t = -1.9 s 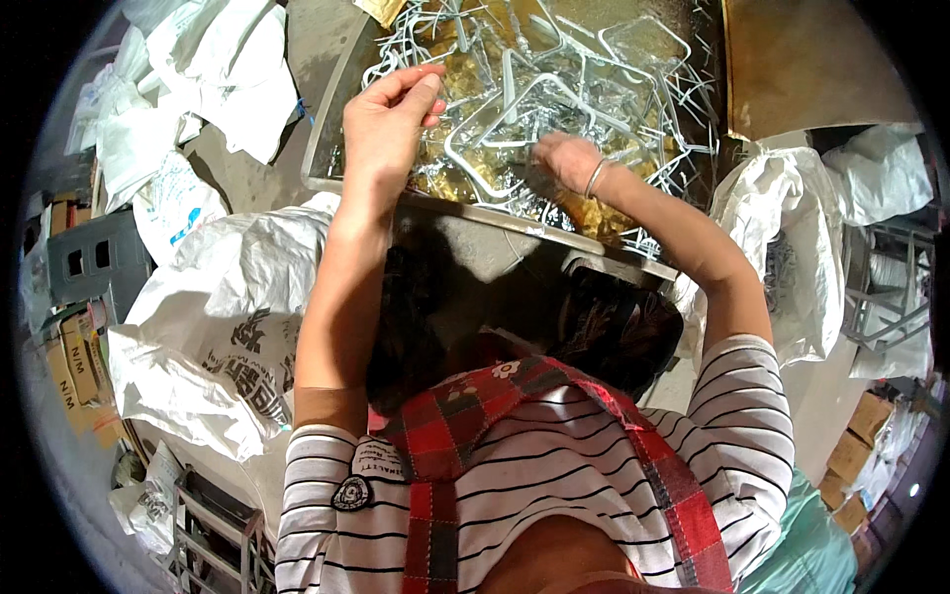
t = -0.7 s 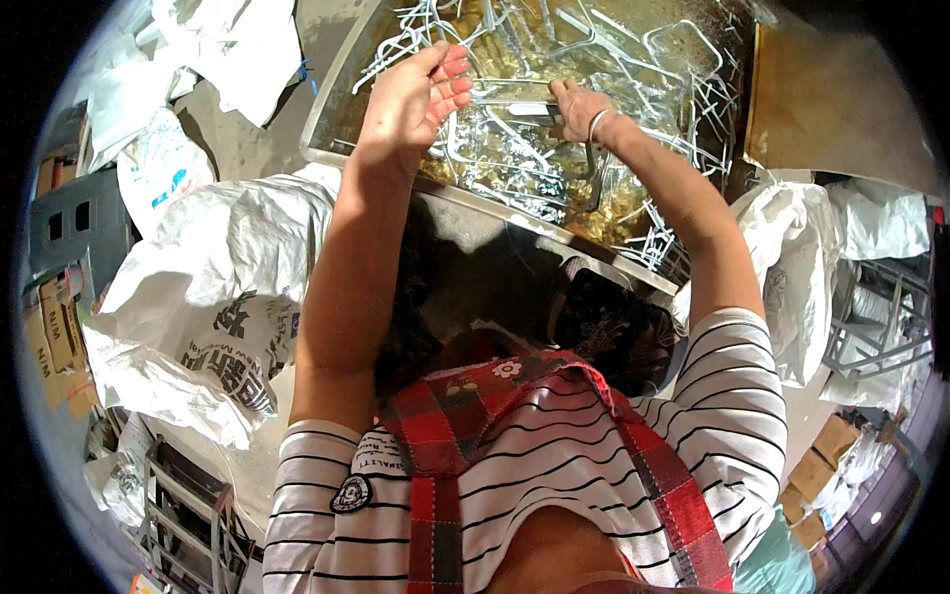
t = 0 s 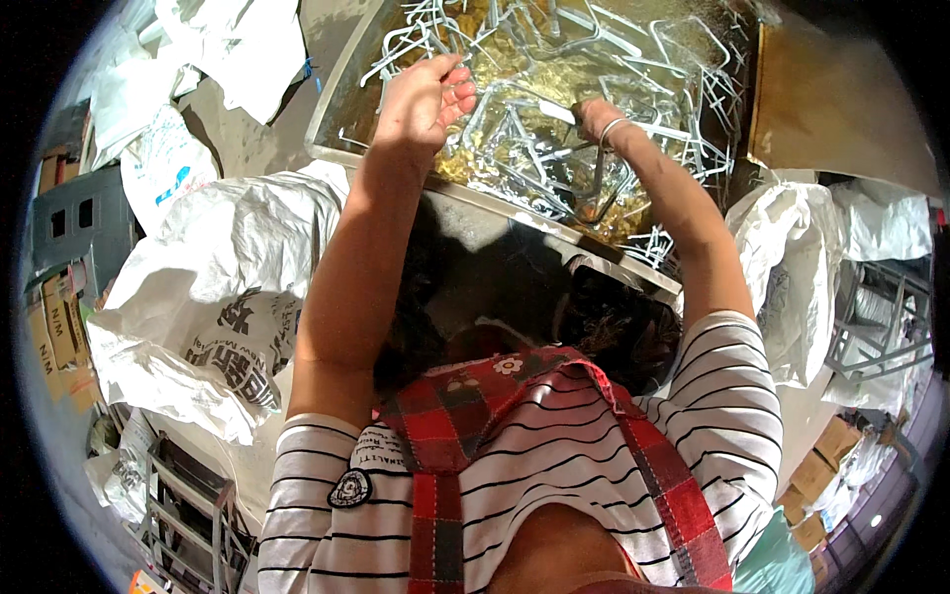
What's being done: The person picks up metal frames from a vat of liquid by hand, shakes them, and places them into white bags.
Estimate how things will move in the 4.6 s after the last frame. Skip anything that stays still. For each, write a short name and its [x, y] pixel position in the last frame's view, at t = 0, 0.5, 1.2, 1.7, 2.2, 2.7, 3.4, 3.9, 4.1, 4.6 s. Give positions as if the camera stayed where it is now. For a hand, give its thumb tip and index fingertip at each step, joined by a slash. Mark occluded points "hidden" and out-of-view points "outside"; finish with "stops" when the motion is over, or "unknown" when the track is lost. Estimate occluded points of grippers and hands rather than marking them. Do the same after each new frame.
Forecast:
bunch of gray U-shaped frames: [537, 137] [587, 76] [495, 61] [484, 66] [368, 37] [529, 101] [507, 107] [472, 83] [450, 64] [398, 44]
left hand: [449, 57]/[461, 61] [509, 71]/[523, 106] [467, 33]/[467, 38] [458, 25]/[456, 34] outside [565, 75]/[574, 80] [549, 93]/[546, 90] [472, 30]/[474, 45] [428, 18]/[431, 29] [345, 6]/[352, 19]
right hand: [584, 129]/[580, 121] [654, 97]/[654, 94] [566, 92]/[588, 84] [548, 101]/[554, 106] [697, 142]/[697, 133] [622, 82]/[611, 60] [555, 59]/[543, 18] [507, 117]/[501, 94] [539, 152]/[531, 147] [574, 114]/[562, 62]

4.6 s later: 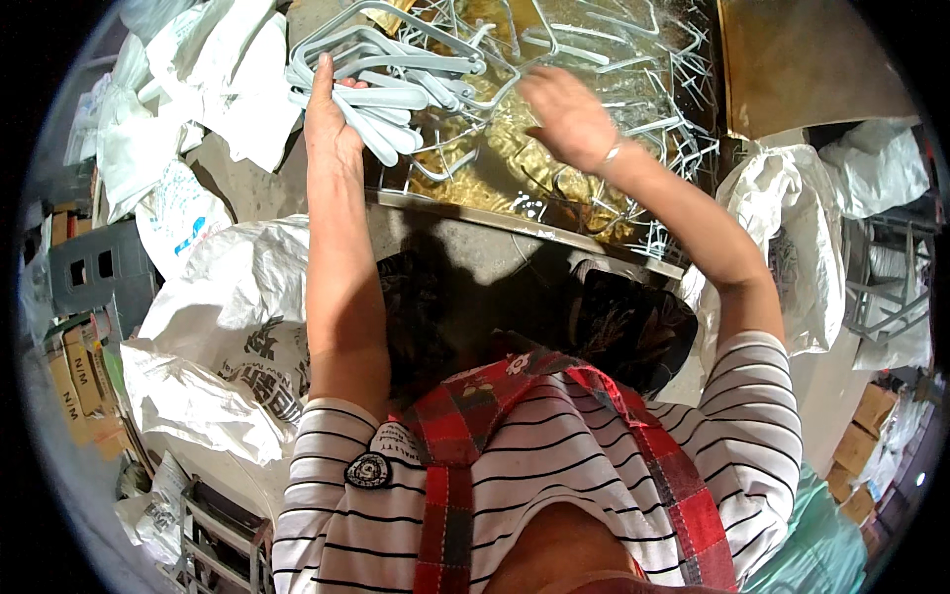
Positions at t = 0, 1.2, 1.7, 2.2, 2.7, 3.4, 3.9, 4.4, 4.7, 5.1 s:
bunch of gray U-shaped frames: [378, 86] [304, 118] [300, 125] [299, 126] [402, 113] [425, 111] [340, 111] [427, 98] [331, 105] [305, 122]
left hand: [327, 59]/[335, 69] [281, 88]/[275, 90] [275, 92]/[268, 93] [287, 89]/[281, 91] [413, 73]/[413, 82] [385, 69]/[396, 73] [323, 70]/[326, 68] [442, 84]/[435, 70] [318, 76]/[327, 72] [306, 86]/[301, 87]
right hand: [545, 123]/[524, 77] [439, 89]/[435, 65] [487, 64]/[497, 56] [452, 106]/[459, 108] [445, 122]/[460, 97] [525, 108]/[528, 119] [644, 119]/[647, 115] [461, 42]/[440, 11] [488, 67]/[472, 55] [480, 121]/[481, 114]

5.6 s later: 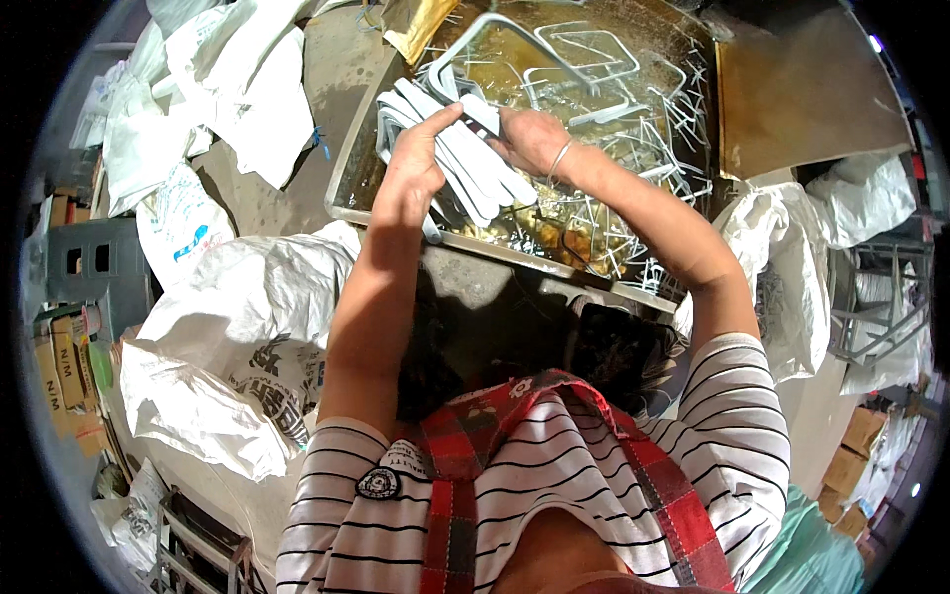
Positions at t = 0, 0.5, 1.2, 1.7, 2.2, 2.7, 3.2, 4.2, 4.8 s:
bunch of gray U-shaped frames: [453, 146] [387, 128] [458, 141] [412, 119] [489, 98] [488, 130] [490, 155] [432, 90] [160, 409]
white woven sack with black print: [230, 349] [230, 349] [230, 349] [230, 349] [230, 349] [230, 349] [230, 349] [230, 349] [242, 327]
left hand: [458, 106]/[466, 106] [374, 82]/[382, 88] [480, 107]/[477, 106] [388, 85]/[394, 86] [530, 170]/[518, 132] [498, 119]/[497, 113] [470, 104]/[475, 96] [203, 273]/[250, 137] [242, 457]/[249, 461]
right hand: [491, 144]/[505, 127] [632, 144]/[631, 153] [501, 83]/[494, 33] [512, 208]/[523, 192] [530, 60]/[509, 68] [568, 104]/[558, 103] [538, 250]/[515, 219] [455, 130]/[444, 97] [104, 421]/[93, 403]

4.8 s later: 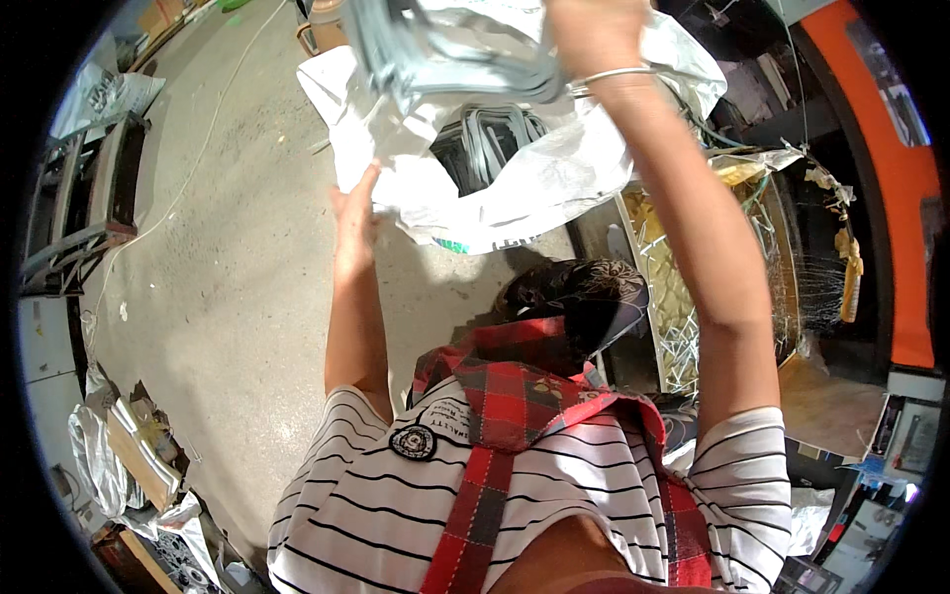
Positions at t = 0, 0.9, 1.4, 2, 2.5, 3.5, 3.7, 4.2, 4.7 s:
bunch of gray U-shaped frames: [445, 52] [440, 183] [567, 140] hidden hidden hidden hidden hidden hidden
second bunch of gray U-shaped frames: hidden hidden hidden hidden hidden [702, 274] [717, 246] [704, 307] [707, 259]
white woven sack with black print: [497, 134] [475, 158] [446, 106] [546, 138] stops
left hand: [365, 170]/[338, 180] [357, 73]/[368, 70] [314, 61]/[328, 61] [770, 247]/[771, 244] [734, 294]/[728, 298] [720, 250]/[714, 261] [725, 265]/[713, 263] [731, 296]/[721, 300] [729, 244]/[720, 238]
right hand: outside [456, 191]/[486, 171] [437, 95]/[438, 95] [710, 338]/[708, 337] [687, 361]/[692, 358] [676, 348]/[681, 348] [708, 346]/[705, 348] [738, 317]/[728, 322] [670, 336]/[673, 328]

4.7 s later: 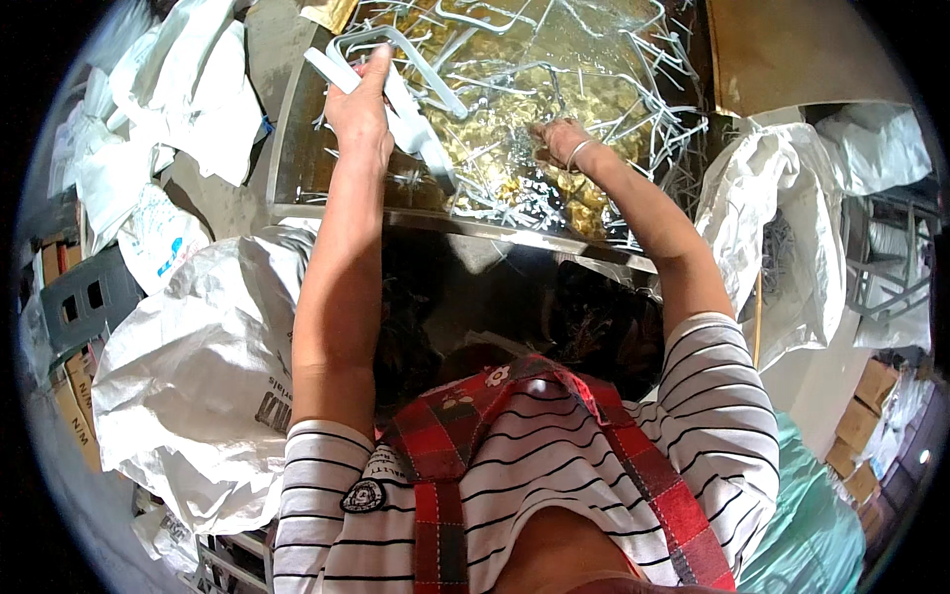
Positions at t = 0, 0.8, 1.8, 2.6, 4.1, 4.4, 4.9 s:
second bunch of gray U-shaped frames: [398, 104] [370, 86] [399, 62] [464, 81] [414, 102] [388, 102] [477, 129]
left hand: [381, 54]/[373, 64] [401, 83]/[391, 71] [386, 51]/[378, 56] [463, 65]/[459, 65] [418, 92]/[419, 92] [398, 85]/[400, 87] [492, 138]/[492, 97]
right hand: [542, 147]/[536, 131] [525, 85]/[522, 82] [482, 90]/[476, 105] [580, 58]/[575, 28] [639, 76]/[653, 81] [616, 99]/[619, 99] [496, 150]/[520, 162]

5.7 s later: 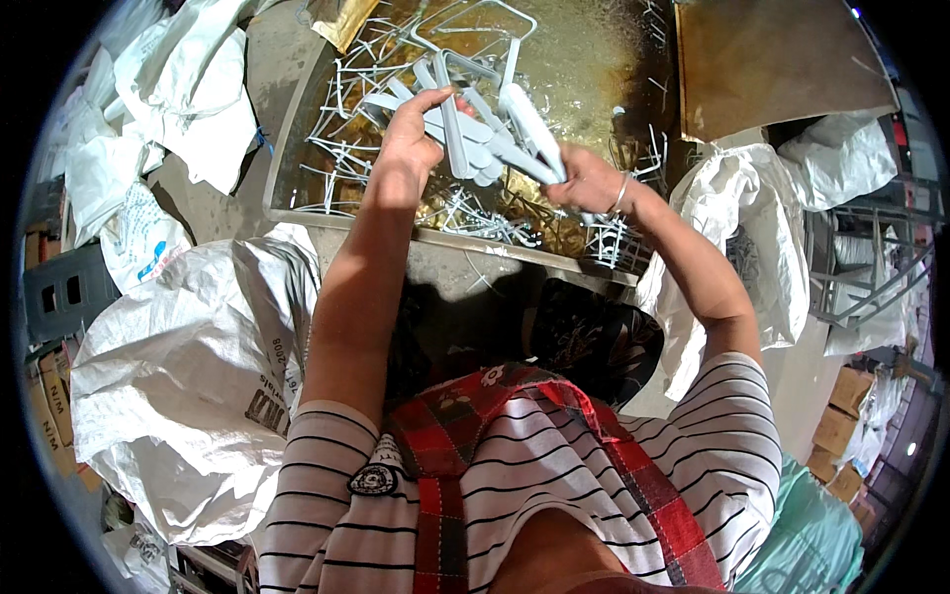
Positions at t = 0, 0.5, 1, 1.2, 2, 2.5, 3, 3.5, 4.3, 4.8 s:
second bunch of gray U-shaped frames: [468, 131] [482, 125] [492, 126] [494, 131] [513, 142] [495, 149] [476, 110] [440, 131] [258, 136] [370, 146]
left hand: [451, 91]/[452, 92] [471, 89]/[478, 88] [475, 89]/[477, 86] [481, 93]/[484, 91] [491, 107]/[495, 108] [463, 101]/[475, 103] [509, 134]/[504, 108] [474, 129]/[464, 114] [265, 103]/[258, 105] [389, 113]/[390, 115]
right hand: [550, 190]/[540, 170] [590, 189]/[582, 178] [599, 200]/[592, 184] [597, 207]/[594, 194] [624, 219]/[613, 195] [610, 223]/[613, 211] [594, 172]/[584, 161] [494, 104]/[469, 65] [463, 117]/[459, 115] [517, 113]/[523, 110]

